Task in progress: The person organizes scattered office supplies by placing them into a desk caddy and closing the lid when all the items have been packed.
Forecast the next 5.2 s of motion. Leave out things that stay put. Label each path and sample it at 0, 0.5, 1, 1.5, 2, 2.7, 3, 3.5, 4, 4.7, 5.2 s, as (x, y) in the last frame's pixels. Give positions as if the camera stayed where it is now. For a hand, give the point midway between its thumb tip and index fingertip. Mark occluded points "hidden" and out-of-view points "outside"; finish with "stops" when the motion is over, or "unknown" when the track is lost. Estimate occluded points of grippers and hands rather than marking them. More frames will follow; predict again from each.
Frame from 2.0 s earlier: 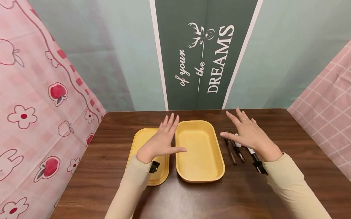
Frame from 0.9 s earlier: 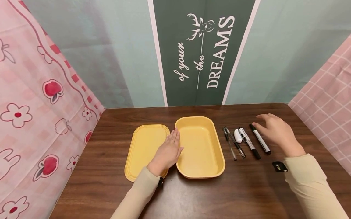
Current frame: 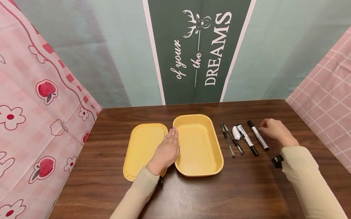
slim white marker with black ends: (258, 136) (258, 136) (257, 135) (256, 138) (257, 136) (255, 134) (250, 132) (241, 130) (235, 130) (224, 129) (215, 130)
right hand: (266, 128) (265, 133) (264, 135) (263, 137) (264, 135) (262, 132) (257, 131) (249, 129) (244, 128) (232, 128) (221, 127)

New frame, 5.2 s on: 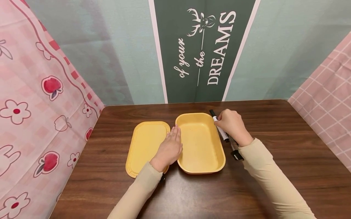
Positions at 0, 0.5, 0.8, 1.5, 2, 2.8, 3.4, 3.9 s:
slim white marker with black ends: (219, 126) (208, 127) (201, 129) (190, 136) (188, 140) stops
right hand: (225, 124) (213, 125) (205, 127) (193, 133) (191, 136) stops

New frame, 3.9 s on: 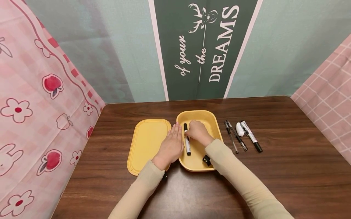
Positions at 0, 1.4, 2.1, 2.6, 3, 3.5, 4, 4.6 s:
right hand: (191, 136) (200, 129) (210, 125) (222, 121) (241, 121) (259, 126) (264, 132) (261, 134)

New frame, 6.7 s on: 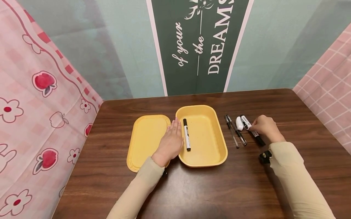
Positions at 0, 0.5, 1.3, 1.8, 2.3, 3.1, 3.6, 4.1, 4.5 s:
white marker with black cap: (253, 130) (253, 130) (253, 130) (253, 129) (255, 126) (244, 122) (232, 121) (220, 122) (211, 123)
right hand: (257, 131) (258, 130) (258, 130) (258, 130) (260, 127) (251, 122) (240, 121) (227, 121) (217, 122)

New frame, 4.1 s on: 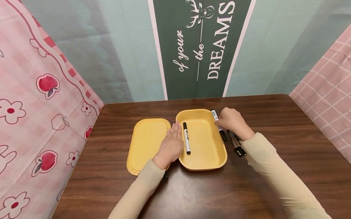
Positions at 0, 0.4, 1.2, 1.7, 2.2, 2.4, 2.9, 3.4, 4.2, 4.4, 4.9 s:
white marker with black cap: (219, 126) (210, 127) (200, 129) (194, 133) (193, 134) (193, 135) stops
right hand: (226, 125) (216, 125) (204, 129) (198, 132) (196, 133) (196, 134) (195, 134) (195, 135) (196, 135) (196, 135) (197, 132)

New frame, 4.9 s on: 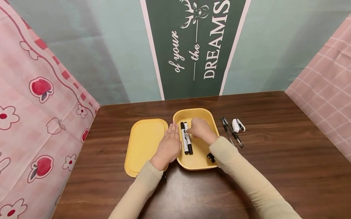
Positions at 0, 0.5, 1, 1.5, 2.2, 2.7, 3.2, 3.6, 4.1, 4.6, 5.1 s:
right hand: (194, 134) (197, 127) (209, 122) (229, 118) (243, 120) (246, 124) (246, 127) (244, 127) (244, 127) (246, 128) (247, 126)

